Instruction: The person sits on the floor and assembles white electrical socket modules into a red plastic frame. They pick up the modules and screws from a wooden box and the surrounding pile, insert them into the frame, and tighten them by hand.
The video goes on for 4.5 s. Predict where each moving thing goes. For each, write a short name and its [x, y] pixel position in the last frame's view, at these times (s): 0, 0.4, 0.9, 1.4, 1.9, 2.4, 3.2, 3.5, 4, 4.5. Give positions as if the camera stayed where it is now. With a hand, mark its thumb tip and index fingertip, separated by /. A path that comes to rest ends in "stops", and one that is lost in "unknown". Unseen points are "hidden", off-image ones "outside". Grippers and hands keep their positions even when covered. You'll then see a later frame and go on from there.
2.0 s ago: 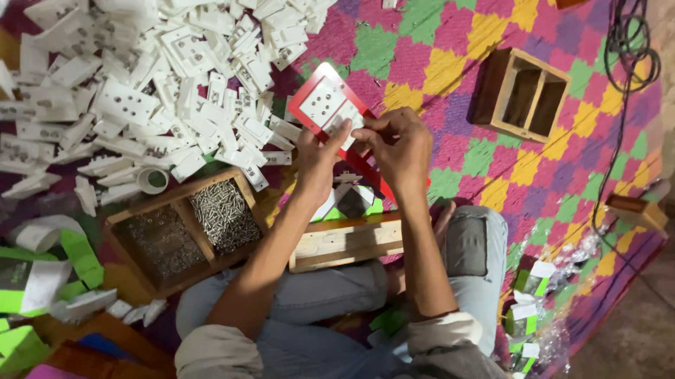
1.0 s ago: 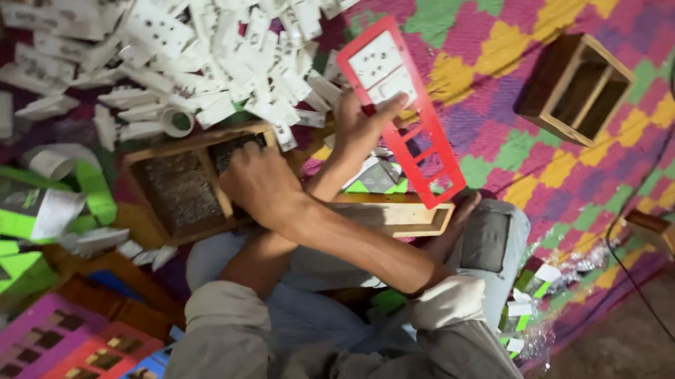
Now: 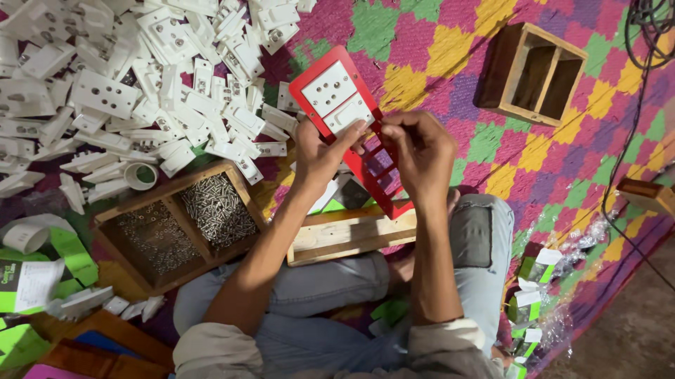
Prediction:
red plastic frame with white modules: [359, 134] [356, 133] [355, 136] [351, 130] [385, 148] [451, 203] [345, 40] [361, 55] [338, 40] [347, 40]
left hand: [360, 124]/[360, 121] [360, 126]/[355, 115] [356, 127]/[355, 119] [348, 118]/[344, 107] [396, 188]/[389, 117] [400, 196]/[421, 166] [310, 101]/[318, 85] [359, 122]/[335, 100] [328, 97]/[341, 77] [314, 97]/[339, 85]
right hand: [387, 123]/[388, 120] [378, 119]/[381, 114] [364, 116]/[366, 109] [373, 113]/[371, 98] [416, 147]/[415, 127] [464, 187]/[450, 166] outside outside [390, 79]/[391, 80] [369, 95]/[374, 81]

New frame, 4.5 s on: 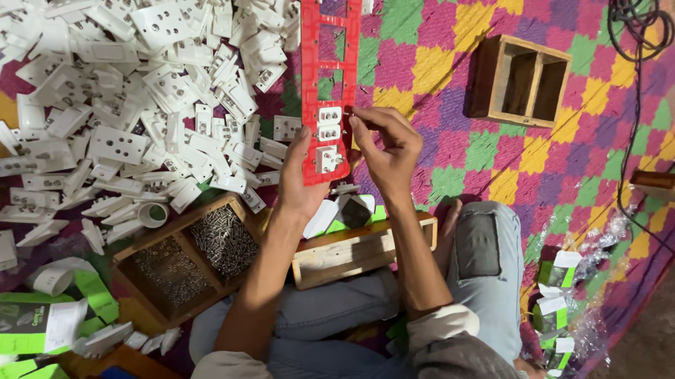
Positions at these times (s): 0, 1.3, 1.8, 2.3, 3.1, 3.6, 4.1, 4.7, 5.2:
red plastic frame with white modules: [329, 76] [331, 79] [324, 78] [330, 80] [390, 74] [333, 90] [347, 90] [340, 101] [353, 90]
left hand: [304, 130]/[328, 116] [297, 130]/[330, 121] [293, 127]/[327, 118] [294, 129]/[333, 117] [364, 159]/[335, 117] [340, 137]/[328, 118] [356, 129]/[336, 120] [353, 139]/[341, 126] [363, 130]/[343, 112]
right hand: [355, 123]/[358, 110] [349, 124]/[353, 114] [348, 139]/[348, 119] [342, 152]/[353, 122] [379, 150]/[380, 117] [367, 145]/[363, 122] [284, 246]/[269, 232] [229, 257]/[230, 254] [246, 223]/[234, 209]

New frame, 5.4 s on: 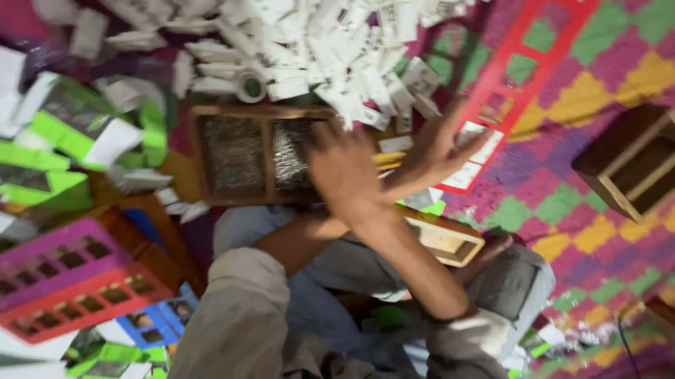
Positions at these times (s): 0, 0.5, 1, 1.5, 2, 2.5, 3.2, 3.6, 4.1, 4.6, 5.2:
red plastic frame with white modules: [508, 84] [501, 95] [501, 96] [508, 94] [512, 96] [515, 98] [530, 96] [529, 94] [523, 86] [518, 73] [566, 50]
small metal screw: hidden hidden hidden [488, 166] [494, 150] hidden hidden hidden hidden hidden hidden
left hand: [488, 135]/[481, 102] [484, 135]/[479, 115] [488, 133]/[482, 114] [490, 137]/[485, 114] [491, 142]/[487, 120] [492, 145]/[492, 121] [492, 147]/[490, 124] [494, 146]/[491, 124] [492, 140]/[486, 117] [489, 132]/[478, 106] [486, 147]/[474, 116]
right hand: [311, 158]/[307, 145] [301, 169]/[295, 155] [365, 207]/[379, 201] [497, 166]/[507, 160] [499, 156]/[524, 155] [490, 153]/[511, 141] [494, 149]/[499, 141] [496, 150]/[498, 140] [495, 144]/[502, 140] [509, 146]/[512, 145] [307, 142]/[311, 132]

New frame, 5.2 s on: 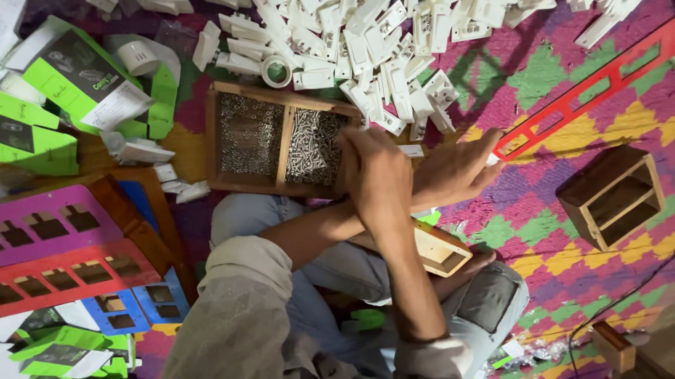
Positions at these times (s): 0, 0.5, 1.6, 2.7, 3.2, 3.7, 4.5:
red plastic frame with white modules: [585, 93] [579, 85] [548, 135] [535, 132] [532, 131] [535, 129] [528, 126]
small metal screw: hidden hidden [497, 191] [501, 174] hidden hidden hidden
left hand: [498, 168]/[491, 138] [503, 160]/[494, 133] [511, 175]/[510, 155] [510, 172]/[510, 153] [512, 170]/[509, 151] [511, 169]/[510, 149] [510, 165]/[508, 144]
right hand: [341, 140]/[345, 132] [330, 134]/[330, 123] [506, 196]/[504, 188] [503, 186]/[503, 176] [498, 184]/[499, 176] [499, 181]/[498, 171] [498, 177]/[497, 173]

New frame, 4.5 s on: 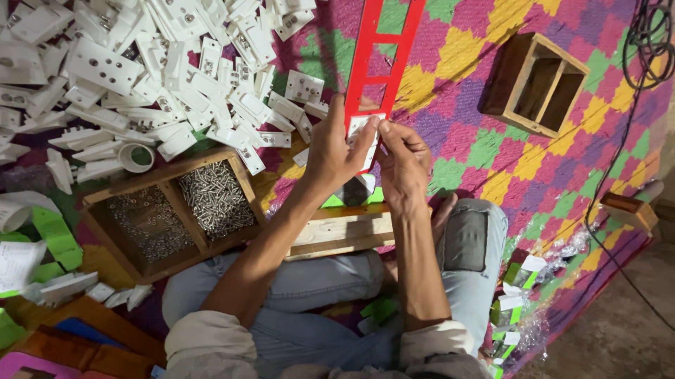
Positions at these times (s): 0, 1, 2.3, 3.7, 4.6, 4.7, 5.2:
red plastic frame with white modules: [378, 72] [400, 80] [426, 240] [323, 133] [321, 146] stops
left hand: [374, 119]/[362, 101] [398, 168]/[387, 118] [423, 280]/[447, 229] [293, 98]/[326, 90] [286, 109]/[316, 101] stops
right hand: [390, 129]/[387, 125] [401, 139]/[396, 129] [533, 242]/[517, 231] [445, 39]/[446, 49] [342, 126]/[343, 117] [343, 124]/[343, 116] [337, 120]/[341, 113]

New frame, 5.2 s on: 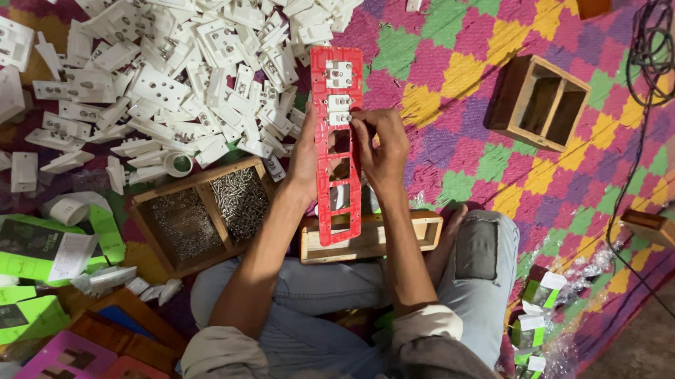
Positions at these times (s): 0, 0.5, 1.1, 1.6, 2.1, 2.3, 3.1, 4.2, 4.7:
left hand: [307, 111]/[334, 107] [306, 103]/[340, 103] [307, 106]/[327, 106] [307, 106]/[330, 106] [307, 103]/[339, 102] [306, 103]/[340, 102] [302, 102]/[339, 102] [302, 101]/[343, 101] [312, 116]/[349, 113]
right hand: [354, 120]/[359, 113] [356, 113]/[362, 108] [362, 126]/[364, 118] [357, 123]/[359, 114] [355, 121]/[358, 113] [354, 119]/[359, 112] [346, 130]/[356, 118] [346, 140]/[355, 117] [347, 162]/[362, 115]

